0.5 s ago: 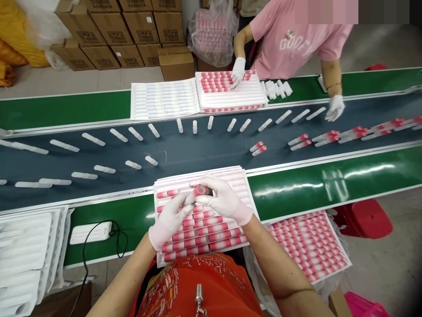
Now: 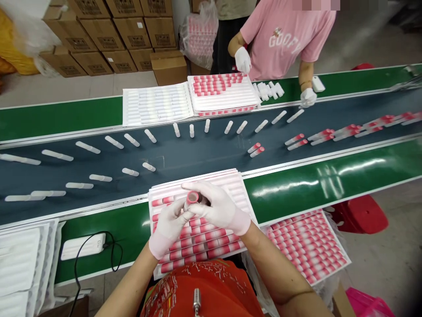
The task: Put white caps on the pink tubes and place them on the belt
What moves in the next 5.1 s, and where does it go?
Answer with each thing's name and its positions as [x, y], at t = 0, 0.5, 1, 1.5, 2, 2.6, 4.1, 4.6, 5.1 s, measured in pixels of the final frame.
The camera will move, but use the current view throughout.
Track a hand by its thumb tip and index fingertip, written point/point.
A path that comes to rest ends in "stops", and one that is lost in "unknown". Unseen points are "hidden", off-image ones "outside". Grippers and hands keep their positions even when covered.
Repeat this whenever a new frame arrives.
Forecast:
pink gradient cap: [193, 197] [203, 177] [228, 147] stops
white tube: [187, 204] [200, 184] [224, 151] [223, 154] stops
pink gradient cap: hidden hidden hidden hidden [165, 201] [181, 189] hidden [266, 150] [266, 150]
white tube: hidden hidden [207, 203] [174, 197] [145, 206] [175, 200] hidden [259, 154] [259, 154]
white tube: [229, 196] [229, 196] [229, 196] [229, 196] [229, 196] [229, 196] [229, 196] [196, 212] hidden
right hand: [186, 208]/[184, 197] [193, 192]/[192, 182] [223, 151]/[223, 150] [197, 182]/[194, 177] [172, 200]/[170, 198] [188, 192]/[183, 179] unknown

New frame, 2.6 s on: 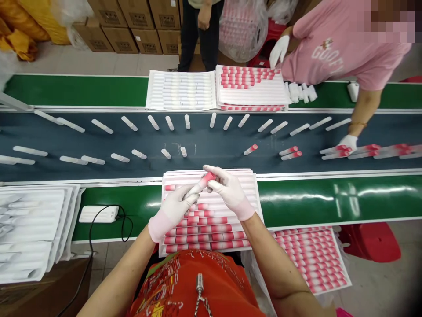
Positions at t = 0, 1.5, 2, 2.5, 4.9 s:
pink gradient cap: [208, 178] hidden [290, 155] stops
white tube: [196, 188] hidden [280, 158] stops
white tube: [240, 194] [240, 194] [207, 203] hidden hidden
left hand: [200, 193]/[202, 191] [207, 196]/[214, 190] [203, 204]/[202, 202] unknown

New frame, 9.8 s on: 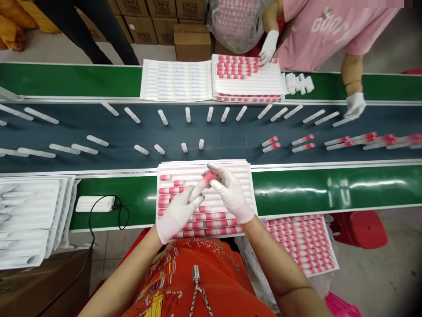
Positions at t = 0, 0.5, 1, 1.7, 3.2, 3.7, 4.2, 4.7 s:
pink gradient cap: [209, 178] [210, 183] [237, 134] [255, 134] stops
white tube: [197, 190] [203, 190] [232, 140] [249, 139] stops
pink gradient cap: hidden hidden hidden [184, 199] [250, 146] [255, 141] stops
white tube: hidden hidden [202, 141] [160, 183] [239, 149] [249, 145] stops
pink gradient cap: hidden hidden hidden hidden hidden hidden [178, 182] [191, 171]
white tube: hidden hidden hidden hidden [206, 145] [209, 144] [151, 174] [177, 185]
left hand: [202, 196]/[197, 200] [206, 195]/[207, 192] [211, 150]/[203, 137] [166, 186]/[167, 185] [201, 169]/[194, 153] [210, 150]/[211, 147] [156, 176]/[157, 172] [182, 189]/[189, 188]
right hand: [208, 180]/[206, 167] [199, 195]/[194, 186] [233, 138]/[232, 135] [188, 206]/[179, 197] [243, 152]/[245, 149] [247, 154]/[259, 147] [186, 194]/[179, 192] [200, 172]/[198, 160]

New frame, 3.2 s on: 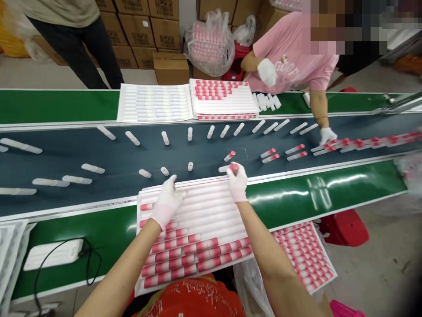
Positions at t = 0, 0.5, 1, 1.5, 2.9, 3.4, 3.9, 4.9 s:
pink gradient cap: [233, 167] [247, 164] stops
white tube: [224, 169] [240, 167] stops
pink gradient cap: hidden hidden [160, 213] [168, 212] [214, 161] [227, 157] stops
white tube: [191, 166] [193, 164] [126, 211] [158, 222] [207, 167] [226, 161] stops
pink gradient cap: hidden hidden hidden hidden hidden hidden [165, 220] [177, 222]
white tube: hidden hidden hidden hidden [186, 168] [181, 165] [127, 230] [173, 226]
left hand: [187, 193]/[179, 176] [195, 169]/[196, 166] [134, 210]/[136, 203] [165, 224]/[174, 219] [193, 189]/[182, 170] [186, 167]/[185, 167] [143, 226]/[139, 224] unknown
right hand: [228, 171]/[229, 166] [233, 170]/[243, 162] [172, 222]/[164, 222] [184, 201]/[182, 186] [208, 167]/[209, 162] [203, 182]/[203, 176] [176, 226]/[170, 225] [180, 225]/[176, 215]

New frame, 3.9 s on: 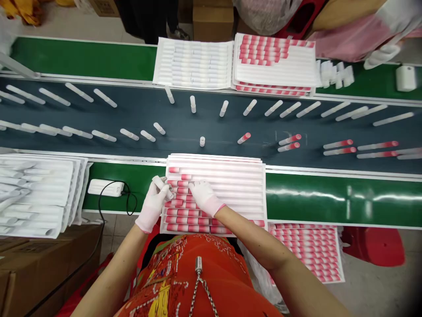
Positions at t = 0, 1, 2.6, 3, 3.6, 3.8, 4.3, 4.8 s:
pink gradient cap: [190, 184] [214, 185] [275, 142] stops
white tube: [160, 183] [206, 188] [264, 146] stops
pink gradient cap: hidden hidden [183, 171] [198, 162] [203, 178] [202, 177] [233, 130] [254, 133]
white tube: hidden hidden [143, 175] [176, 177] [195, 184] [196, 182] [229, 135] [239, 132]
white tube: hidden hidden hidden hidden hidden hidden [159, 135] [159, 145]
right hand: [197, 192]/[191, 190] [208, 190]/[205, 181] [186, 182]/[183, 177] [197, 165]/[195, 155] [197, 184]/[196, 175] [202, 179]/[201, 173] [230, 133]/[233, 126] [185, 188]/[176, 186]

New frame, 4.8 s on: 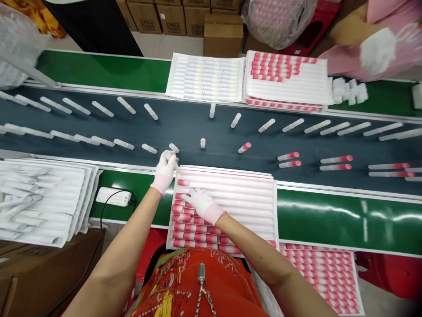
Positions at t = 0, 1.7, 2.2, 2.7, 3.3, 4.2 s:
pink gradient cap: [188, 196] [272, 154] [276, 162] stops
white tube: [170, 158] [263, 157] [266, 164] stops
pink gradient cap: hidden hidden hidden [190, 206] [221, 199] [234, 176]
white tube: hidden [215, 143] [208, 142] [206, 160] [202, 202] [224, 181]
left hand: [175, 156]/[175, 154] [209, 157]/[199, 143] [215, 145]/[214, 143] unknown
right hand: [193, 201]/[183, 198] [261, 157]/[263, 153] [218, 187]/[215, 181] [192, 211]/[185, 203] [216, 201]/[208, 188] [225, 178]/[226, 170]

